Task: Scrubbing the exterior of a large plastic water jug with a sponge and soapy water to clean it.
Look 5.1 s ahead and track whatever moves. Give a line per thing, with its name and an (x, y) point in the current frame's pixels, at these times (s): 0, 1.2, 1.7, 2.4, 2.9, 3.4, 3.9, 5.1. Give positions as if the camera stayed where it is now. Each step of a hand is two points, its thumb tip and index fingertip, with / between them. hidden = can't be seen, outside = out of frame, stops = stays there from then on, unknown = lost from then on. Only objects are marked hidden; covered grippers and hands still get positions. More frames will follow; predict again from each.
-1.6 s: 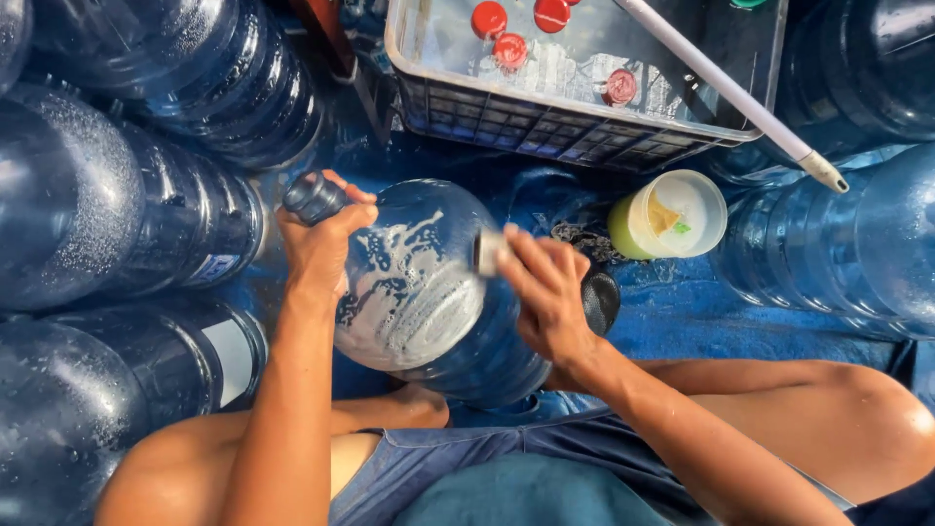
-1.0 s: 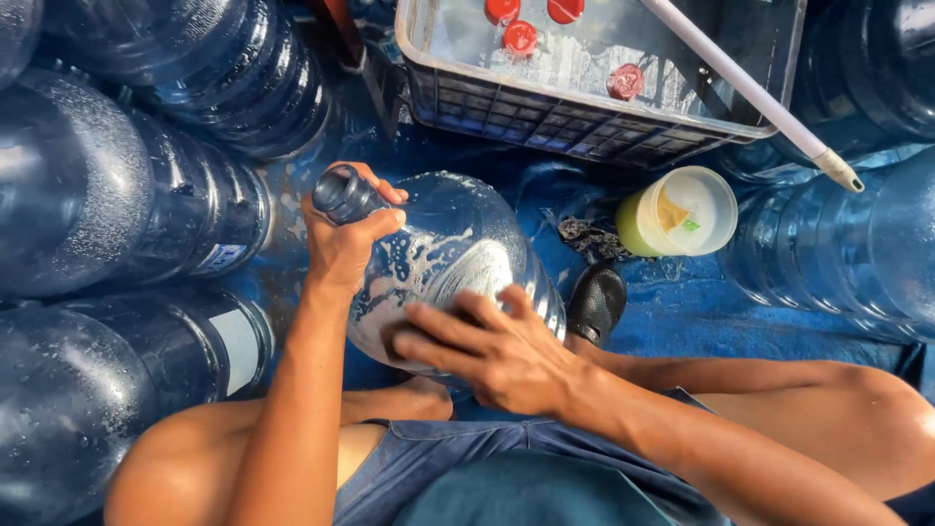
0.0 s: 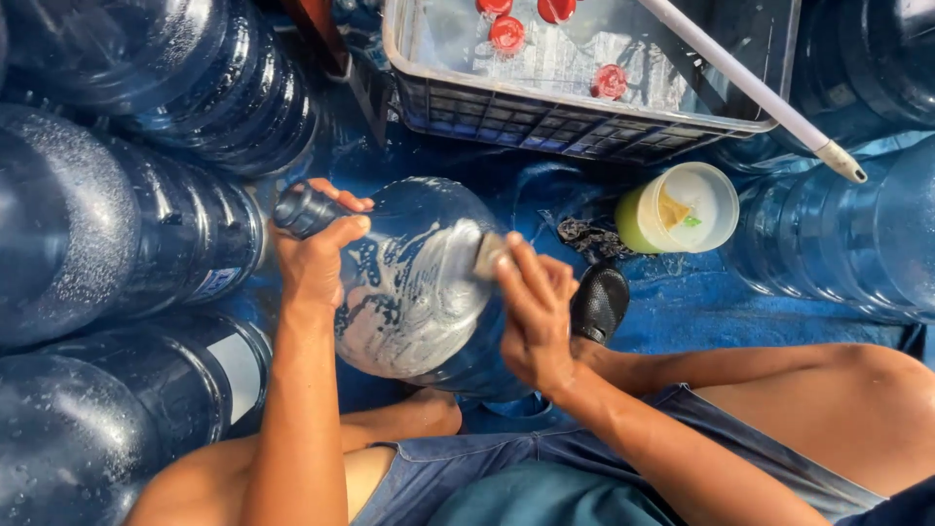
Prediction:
large blue plastic water jug: (431, 285) (432, 280) (458, 294) (464, 284) (490, 273) (468, 289) (459, 286) (426, 291)
small scrubbing sponge: (489, 256) (401, 297) (467, 309) (477, 295) (493, 211) (575, 216) (673, 197) (463, 314)
left hand: (366, 222)/(334, 201) (365, 221)/(333, 196) (426, 241)/(397, 218) (449, 243)/(419, 223) (468, 218)/(440, 183) (409, 223)/(351, 205) (371, 220)/(310, 212) (346, 216)/(308, 197)
right hand: (511, 291)/(491, 261) (464, 338)/(405, 294) (569, 366)/(473, 309) (544, 305)/(485, 286) (506, 257)/(488, 207) (607, 246)/(574, 218) (671, 217)/(677, 196) (495, 334)/(468, 315)

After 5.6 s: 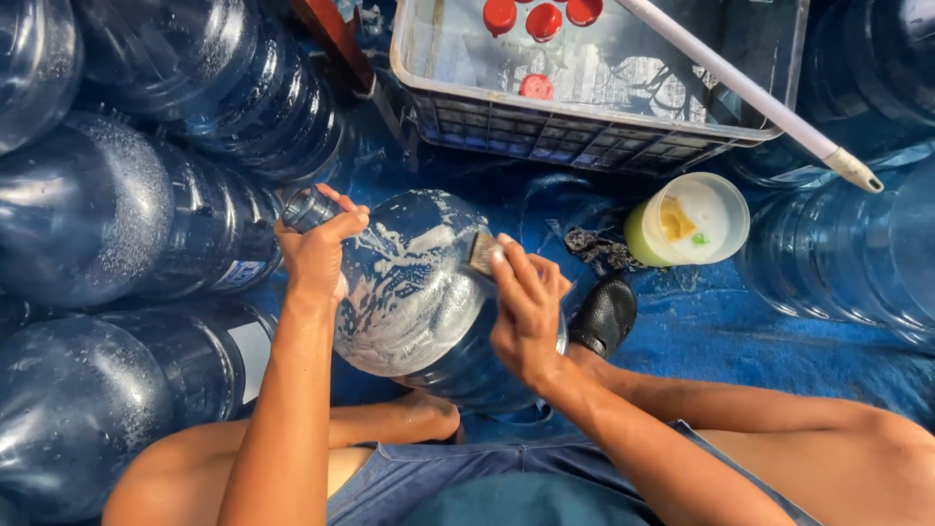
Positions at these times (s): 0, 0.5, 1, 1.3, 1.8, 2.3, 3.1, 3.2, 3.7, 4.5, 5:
large blue plastic water jug: (435, 295) (446, 296) (448, 310) (444, 307) (459, 308) (455, 313) (446, 309) (446, 308) (445, 304) (438, 311) (437, 312)
small scrubbing sponge: (484, 253) (420, 330) (467, 271) (451, 311) (479, 233) (431, 233) (464, 282) (505, 259) (482, 328) (502, 269) (407, 339)
left hand: (367, 219)/(340, 200) (412, 244)/(383, 212) (423, 255)/(397, 229) (419, 259)/(391, 235) (433, 250)/(412, 211) (425, 270)/(368, 174) (408, 246)/(358, 231) (400, 236)/(351, 223) (382, 230)/(345, 211) (379, 256)/(344, 228) (380, 261)/(349, 231)
right hand: (506, 289)/(484, 256) (476, 353)/(422, 327) (518, 294)/(467, 261) (511, 345)/(457, 305) (516, 267)/(480, 226) (427, 284)/(431, 237) (510, 315)/(473, 279) (521, 299)/(510, 259) (509, 348)/(486, 327) (524, 299)/(506, 264) (469, 358)/(415, 332)

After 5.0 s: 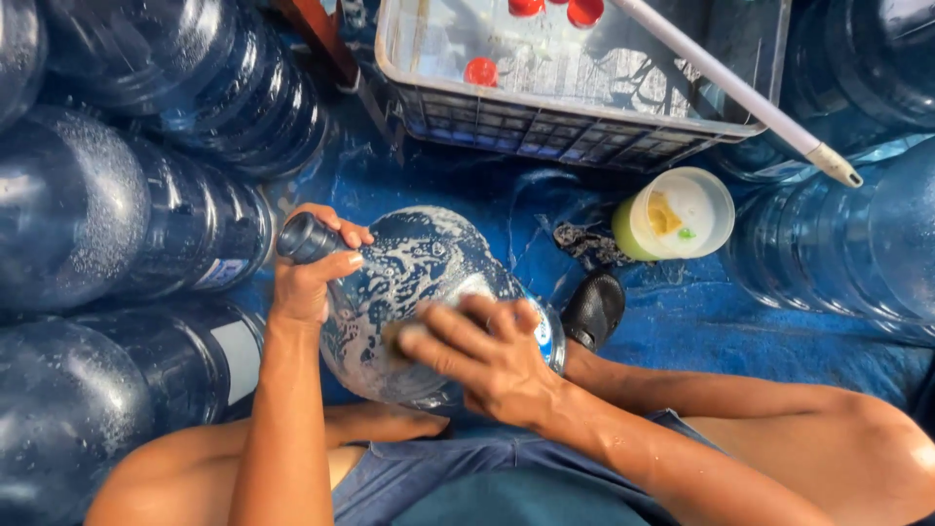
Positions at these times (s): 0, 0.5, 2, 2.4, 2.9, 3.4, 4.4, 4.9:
large blue plastic water jug: (427, 310) (431, 318) (426, 316) (430, 319) (433, 317) (444, 321) (433, 321) (424, 298)
small scrubbing sponge: (396, 340) (396, 338) (480, 270) (454, 262) (406, 331) (446, 211) (488, 254) (475, 276)
left hand: (366, 260)/(333, 230) (371, 276)/(340, 246) (362, 260)/(325, 235) (376, 267)/(339, 235) (390, 259)/(358, 236) (364, 229)/(363, 200) (362, 240)/(326, 231) (323, 220)/(269, 242)
right hand: (460, 357)/(404, 333) (473, 392)/(402, 327) (514, 294)/(482, 260) (502, 285)/(454, 253) (467, 322)/(396, 315) (476, 238)/(462, 219) (501, 288)/(492, 248) (478, 316)/(481, 272)

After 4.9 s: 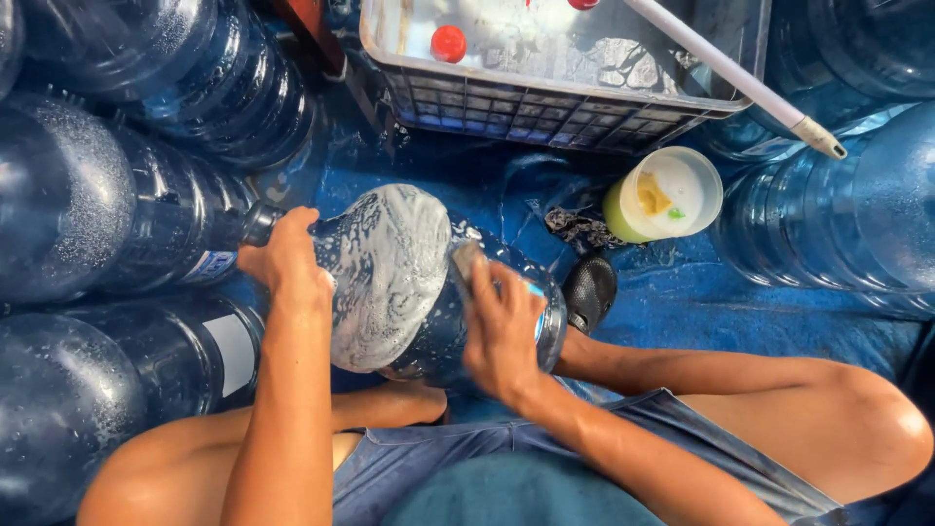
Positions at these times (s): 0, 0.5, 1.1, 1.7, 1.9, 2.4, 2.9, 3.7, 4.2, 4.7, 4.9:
small scrubbing sponge: (466, 263) (457, 271) (466, 289) (496, 253) (483, 258) (518, 251) (476, 265) (489, 225) (484, 283) (495, 313) (547, 297)
left hand: (313, 211)/(259, 234) (299, 221)/(241, 267) (303, 219)/(254, 251) (308, 209)/(260, 248) (308, 208)/(271, 244) (314, 237)/(283, 237) (310, 245)/(275, 249) (313, 248)/(280, 252) (296, 260)/(265, 265) (288, 277)/(266, 266) (292, 279)/(264, 270)
right hand: (470, 303)/(471, 258) (448, 301)/(463, 255) (468, 331)/(470, 284) (490, 295)/(496, 251) (473, 295)/(483, 253) (512, 282)/(522, 244) (464, 297)/(476, 251) (497, 249)/(491, 221) (489, 322)/(482, 287) (513, 353)/(503, 300) (542, 327)/(552, 280)

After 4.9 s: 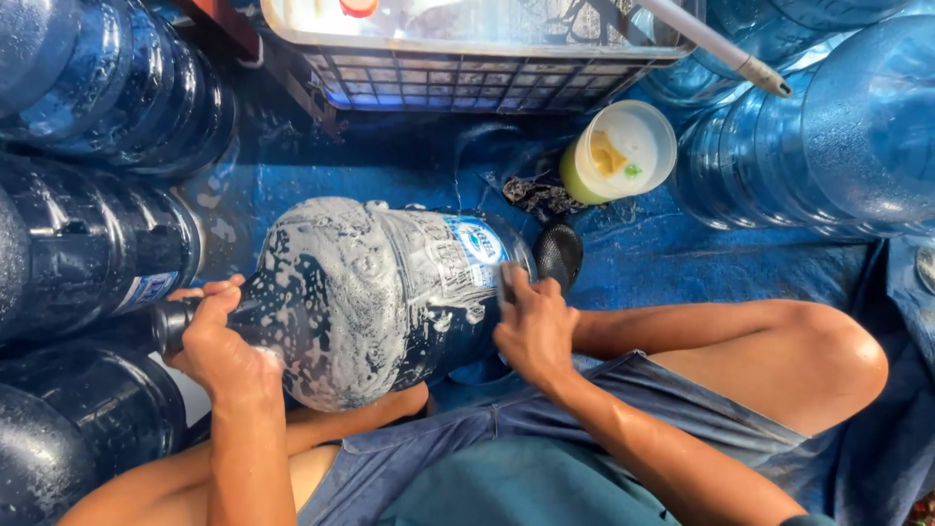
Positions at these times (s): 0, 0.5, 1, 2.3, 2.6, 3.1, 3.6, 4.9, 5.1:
large blue plastic water jug: (377, 297) (361, 292) (354, 296) (358, 251) (356, 243) (359, 267) (356, 270) (368, 289) (368, 302)
small scrubbing sponge: (508, 281) (451, 244) (411, 237) (603, 138) (409, 225) (396, 184) (403, 258) (429, 301) (414, 215)
left hand: (227, 303)/(192, 299) (235, 310)/(192, 288) (223, 313)/(181, 290) (222, 247)/(152, 214) (219, 204)/(162, 224) (234, 235)/(188, 234) (230, 243)/(183, 239) (243, 276)/(202, 248) (279, 284)/(230, 262)
right hand: (507, 311)/(511, 262) (462, 283)/(454, 240) (432, 274)/(415, 232) (592, 167)/(605, 141) (424, 266)/(414, 216) (398, 211)/(400, 179) (423, 286)/(403, 255) (408, 342)/(432, 283) (427, 229)/(417, 208)

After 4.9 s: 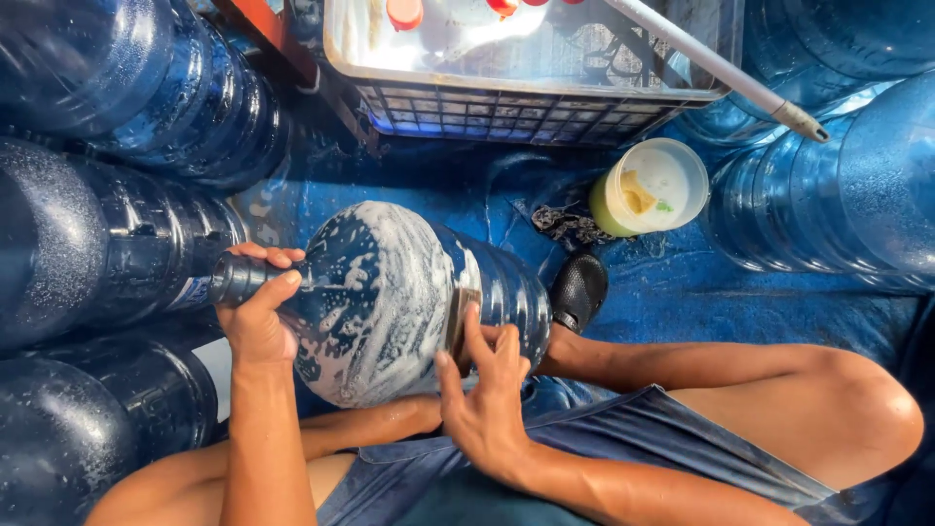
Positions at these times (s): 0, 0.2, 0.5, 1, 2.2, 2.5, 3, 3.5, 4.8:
large blue plastic water jug: (405, 304) (404, 317) (401, 304) (400, 313) (399, 296) (393, 299) (395, 302) (388, 295) (378, 297)
small scrubbing sponge: (463, 321) (454, 236) (456, 271) (448, 247) (428, 203) (455, 285) (425, 305) (456, 272) (444, 278)
left hand: (291, 283)/(258, 255) (324, 294)/(281, 270) (294, 241)/(257, 239) (289, 265)/(247, 247) (303, 251)/(257, 249) (287, 258)/(243, 257) (289, 275)/(240, 260) (295, 286)/(242, 269) (282, 282)/(226, 263)
right hand: (441, 360)/(468, 304) (465, 251)/(456, 229) (456, 314)/(455, 269) (468, 276)/(456, 238) (441, 218)/(429, 202) (466, 315)/(460, 270) (443, 329)/(428, 292) (458, 305)/(461, 259) (466, 299)/(449, 268)

